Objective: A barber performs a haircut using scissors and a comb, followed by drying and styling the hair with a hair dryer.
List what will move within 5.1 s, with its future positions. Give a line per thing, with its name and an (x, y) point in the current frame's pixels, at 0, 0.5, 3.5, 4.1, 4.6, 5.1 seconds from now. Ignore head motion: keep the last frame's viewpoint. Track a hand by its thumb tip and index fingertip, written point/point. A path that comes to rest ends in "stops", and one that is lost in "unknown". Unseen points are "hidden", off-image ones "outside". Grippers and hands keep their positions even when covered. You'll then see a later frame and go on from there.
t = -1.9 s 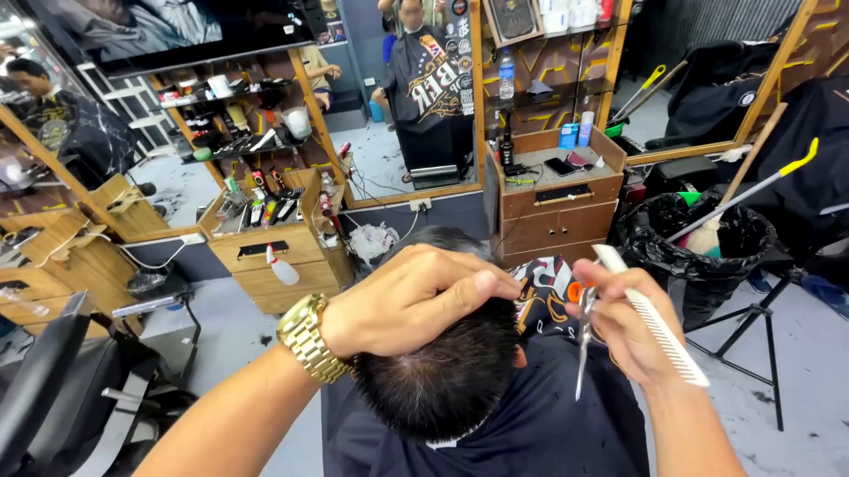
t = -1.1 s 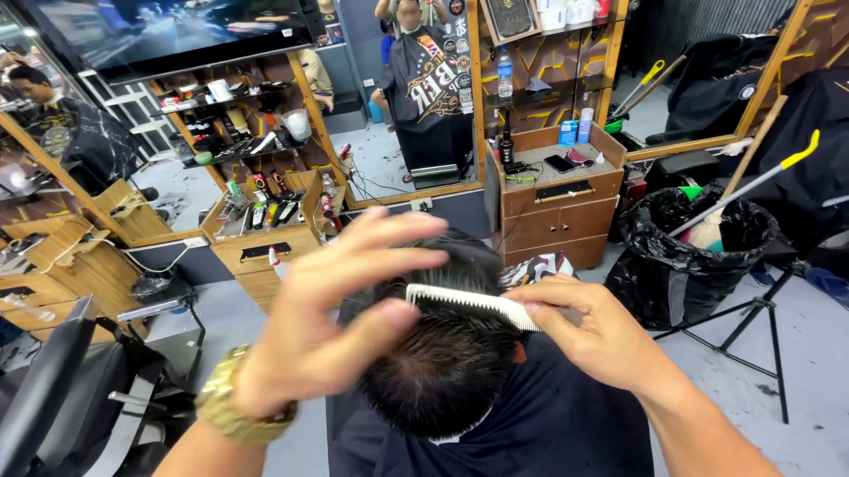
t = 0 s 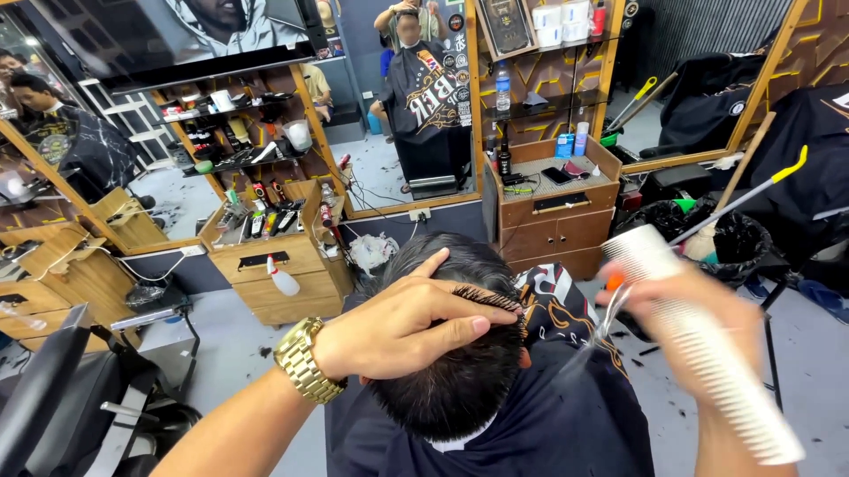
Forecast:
white comb: (703, 347) (640, 376) (488, 264) (480, 212) (500, 198) (473, 222)
scissors with orange finger rings: (600, 325) (572, 327) (604, 271) (579, 146) (580, 125) (550, 192)
right hand: (634, 313)/(632, 296) (606, 367)/(623, 335) (536, 291)/(535, 297) (540, 199)/(518, 203) (546, 185)/(534, 193) (471, 236)/(459, 237)

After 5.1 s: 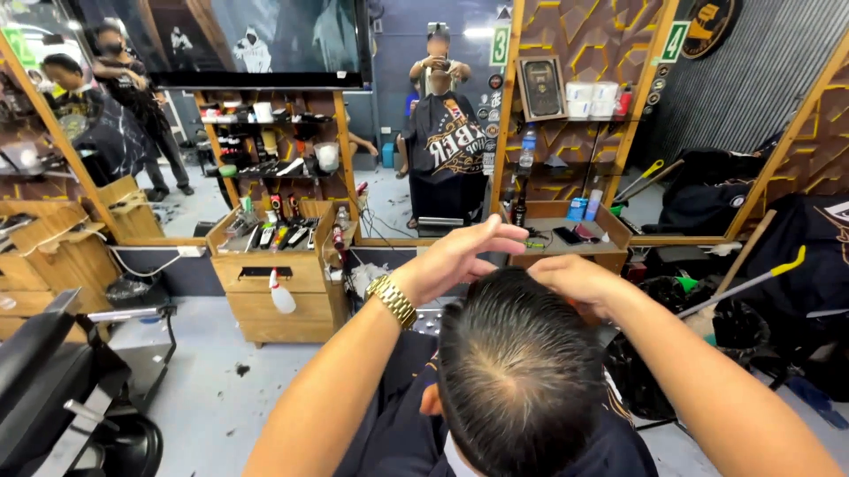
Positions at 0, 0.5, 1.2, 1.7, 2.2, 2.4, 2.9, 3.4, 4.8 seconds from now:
white comb: (547, 264) (516, 282) (529, 252) (521, 287) (524, 278) (527, 275) (647, 253) (639, 254) (603, 219)
scissors with orange finger rings: (634, 247) (598, 297) hidden hidden (598, 305) (600, 304) (635, 262) (669, 221) (570, 222)
left hand: (492, 218)/(520, 230) (413, 259)/(493, 271) (529, 251)/(549, 273) (430, 252)/(462, 252) (514, 282)/(543, 284) (516, 279)/(543, 283) (516, 273)/(545, 274) stops
right hand: (532, 278)/(518, 277) (549, 275)/(550, 290) (564, 258)/(553, 265) (557, 279)/(553, 296) (554, 277)/(545, 295) (556, 273)/(548, 291) (628, 231)/(618, 203) (625, 233)/(633, 226) (596, 193)/(579, 194)

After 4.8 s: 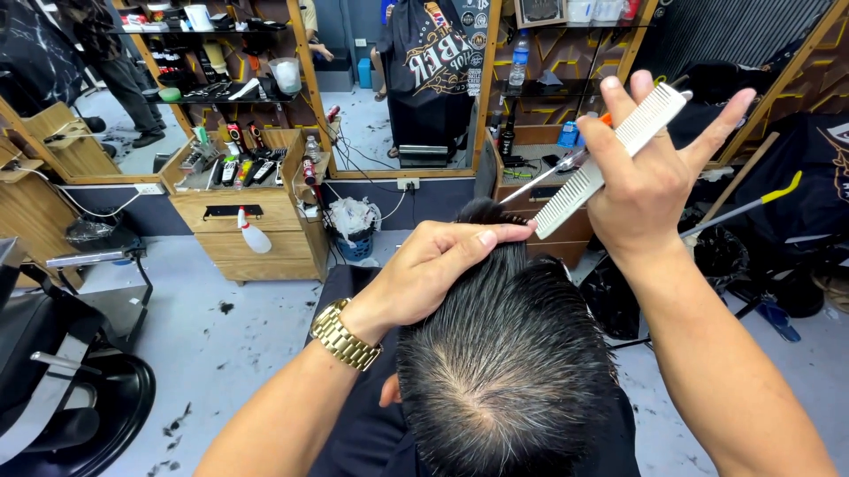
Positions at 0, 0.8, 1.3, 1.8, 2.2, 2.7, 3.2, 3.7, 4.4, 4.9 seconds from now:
white comb: (610, 160) (598, 159) (591, 159) (579, 165) (576, 163) (694, 215) (712, 319) (548, 239) (512, 263) (574, 221)
scissors with orange finger rings: (568, 163) (552, 166) (555, 156) (542, 166) (545, 159) (698, 174) (631, 345) hidden hidden (640, 281)
left hand: (495, 235)/(531, 232) (500, 237)/(533, 232) (501, 238)/(534, 234) (502, 238)/(535, 231) (504, 240)/(537, 232) (502, 239)/(533, 232) (520, 233)/(554, 237) (517, 216)/(564, 237) (384, 314)/(493, 311) (509, 273)/(557, 274)
right hand: (604, 124)/(583, 125) (584, 120)/(570, 131) (590, 121)/(570, 131) (565, 134)/(558, 139) (575, 129)/(563, 139) (683, 184)/(711, 161) (664, 291)/(656, 255) (559, 228)/(537, 216) (578, 257)/(559, 283) (633, 232)/(613, 244)

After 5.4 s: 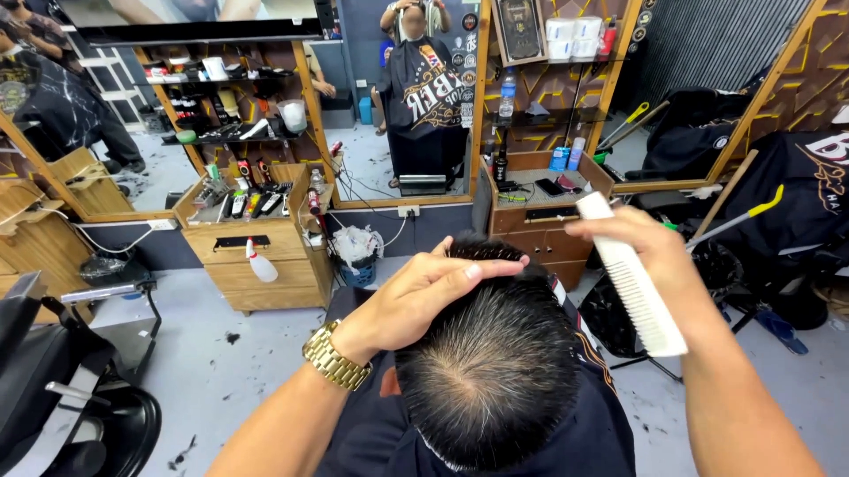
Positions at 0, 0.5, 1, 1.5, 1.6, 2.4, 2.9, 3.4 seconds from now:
white comb: (631, 274) (618, 204) (613, 196) (598, 197) (603, 190) (579, 196) (574, 185) (581, 191)
scissors with orange finger rings: (584, 221) (593, 185) (577, 196) (567, 197) (570, 189) (549, 193) (541, 182) (551, 185)
right hand: (606, 246)/(592, 211) (613, 179)/(614, 169) (611, 148)/(597, 161) (595, 142)/(583, 161) (599, 136)/(585, 156) (575, 141)/(565, 160) (561, 138)/(557, 158) (578, 140)/(571, 161)

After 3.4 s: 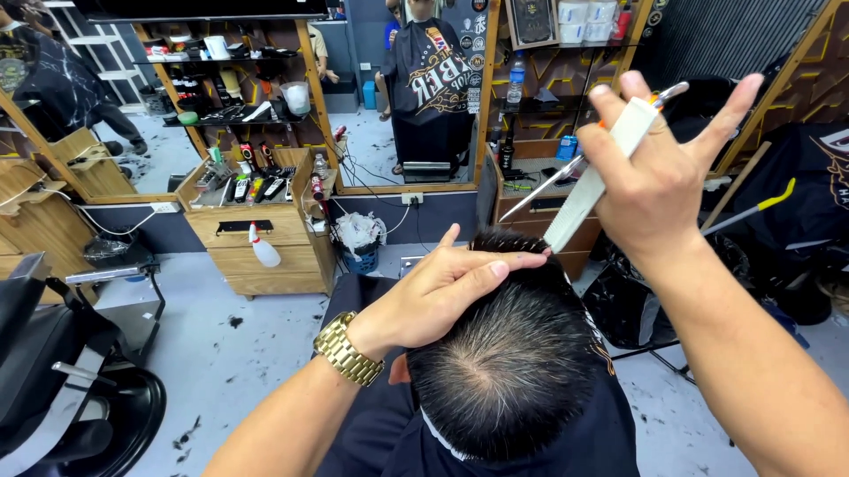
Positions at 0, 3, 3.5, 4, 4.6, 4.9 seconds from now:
white comb: (600, 176) (530, 298) (515, 234) (545, 206) (433, 237) (491, 243)
scissors with orange finger rings: (568, 170) (683, 365) (675, 213) (689, 209) (569, 281) (583, 291)
right hand: (599, 121)/(590, 145) (619, 349)/(589, 339) (608, 254)/(574, 239) (596, 204)/(575, 196) (525, 243)/(517, 254) (542, 249)/(534, 266)

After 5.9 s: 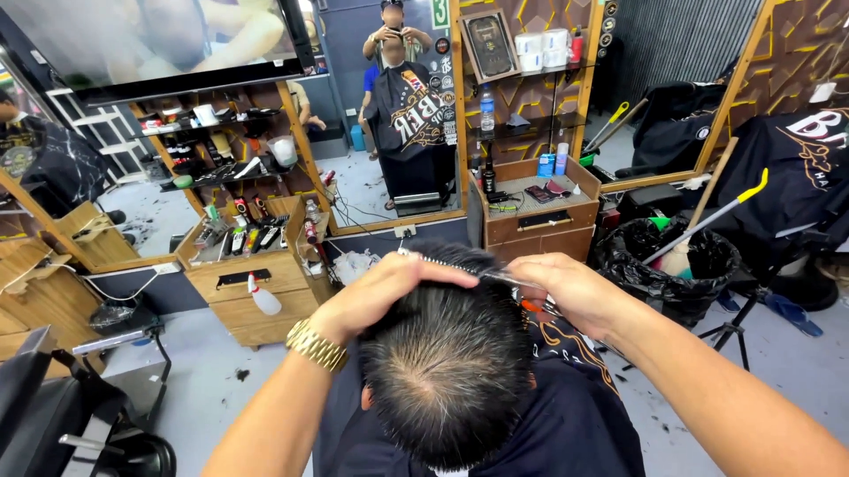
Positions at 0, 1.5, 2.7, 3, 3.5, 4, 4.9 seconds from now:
white comb: (471, 270) (565, 140) (552, 203) (548, 204) (548, 199) (551, 202) (537, 198)
scissors with orange finger rings: (537, 307) (558, 268) (524, 204) (517, 203) (516, 194) (521, 195) (510, 188)
left hand: (423, 262)/(472, 281) (452, 253)/(477, 259) (459, 255)/(486, 260) stops
right hand: (506, 272)/(496, 287) (564, 199)/(559, 188) (536, 165)/(543, 178) (532, 158)/(538, 176) (531, 154)/(537, 172) (540, 154)/(544, 175) (528, 153)/(531, 175)

